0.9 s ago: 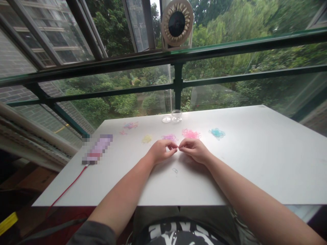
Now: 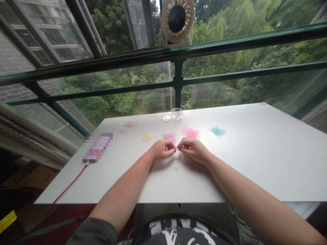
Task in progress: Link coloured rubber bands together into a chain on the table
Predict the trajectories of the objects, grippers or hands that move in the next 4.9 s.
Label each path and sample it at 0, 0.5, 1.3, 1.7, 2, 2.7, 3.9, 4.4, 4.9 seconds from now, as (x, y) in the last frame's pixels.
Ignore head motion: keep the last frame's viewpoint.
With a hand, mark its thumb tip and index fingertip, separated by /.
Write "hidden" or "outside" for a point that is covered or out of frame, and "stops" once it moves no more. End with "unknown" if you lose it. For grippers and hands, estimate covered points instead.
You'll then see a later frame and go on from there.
right hand: (179, 150)/(178, 150) (179, 149)/(180, 149) (179, 158)/(179, 157) (177, 154)/(179, 155) (178, 152)/(180, 153) (178, 152)/(180, 152) (180, 154)/(181, 153) (181, 153)/(181, 153) (182, 149)/(182, 150)

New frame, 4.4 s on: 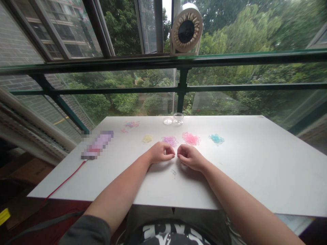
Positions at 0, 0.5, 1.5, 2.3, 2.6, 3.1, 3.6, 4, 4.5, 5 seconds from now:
left hand: (174, 156)/(174, 156) (174, 154)/(174, 154) (169, 150)/(168, 151) (168, 153)/(169, 153) (165, 152)/(166, 152) (165, 152)/(165, 152) (164, 151)/(165, 152) (149, 141)/(149, 141) (145, 139)/(147, 137) (153, 140)/(158, 139)
right hand: (180, 157)/(180, 157) (181, 153)/(181, 154) (181, 152)/(181, 150) (182, 154)/(185, 155) (182, 155)/(184, 157) (182, 155)/(185, 157) (183, 156)/(185, 156) (181, 164)/(182, 164) (178, 170)/(175, 171) (178, 167)/(171, 164)

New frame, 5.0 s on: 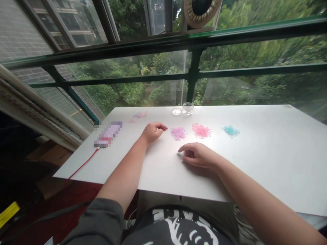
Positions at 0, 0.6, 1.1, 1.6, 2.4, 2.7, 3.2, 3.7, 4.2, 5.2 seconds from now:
left hand: (161, 130)/(166, 129) (167, 135)/(173, 133) (186, 153)/(184, 152) (184, 149)/(182, 150) (182, 146)/(182, 149) (184, 147)/(182, 151) (182, 148)/(182, 150) (182, 148)/(182, 150) (182, 148)/(182, 150) (184, 149)/(183, 147)
right hand: (187, 158)/(180, 154) (187, 155)/(186, 156) (187, 150)/(189, 151) (186, 150)/(189, 153) (187, 150)/(183, 145) (187, 146)/(186, 148) (189, 147)/(189, 147) (186, 148)/(186, 146) (187, 148)/(187, 149) (190, 148)/(189, 147)

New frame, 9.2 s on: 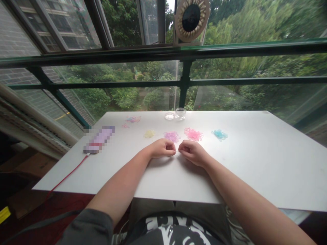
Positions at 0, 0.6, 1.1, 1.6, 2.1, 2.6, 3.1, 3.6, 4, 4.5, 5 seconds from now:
left hand: (175, 154)/(174, 154) (175, 154)/(174, 154) (175, 156)/(175, 154) (176, 156)/(176, 155) (159, 139)/(159, 139) (150, 135)/(150, 134) (149, 133)/(149, 133) (150, 130)/(153, 129) (181, 152)/(182, 146) (180, 148)/(180, 148) (179, 147)/(179, 147)
right hand: (182, 152)/(180, 152) (181, 153)/(179, 153) (185, 149)/(186, 151) (179, 153)/(179, 155) (182, 152)/(183, 153) (181, 157)/(178, 157) (183, 155)/(180, 157) (183, 151)/(182, 152) (182, 148)/(182, 149) stops

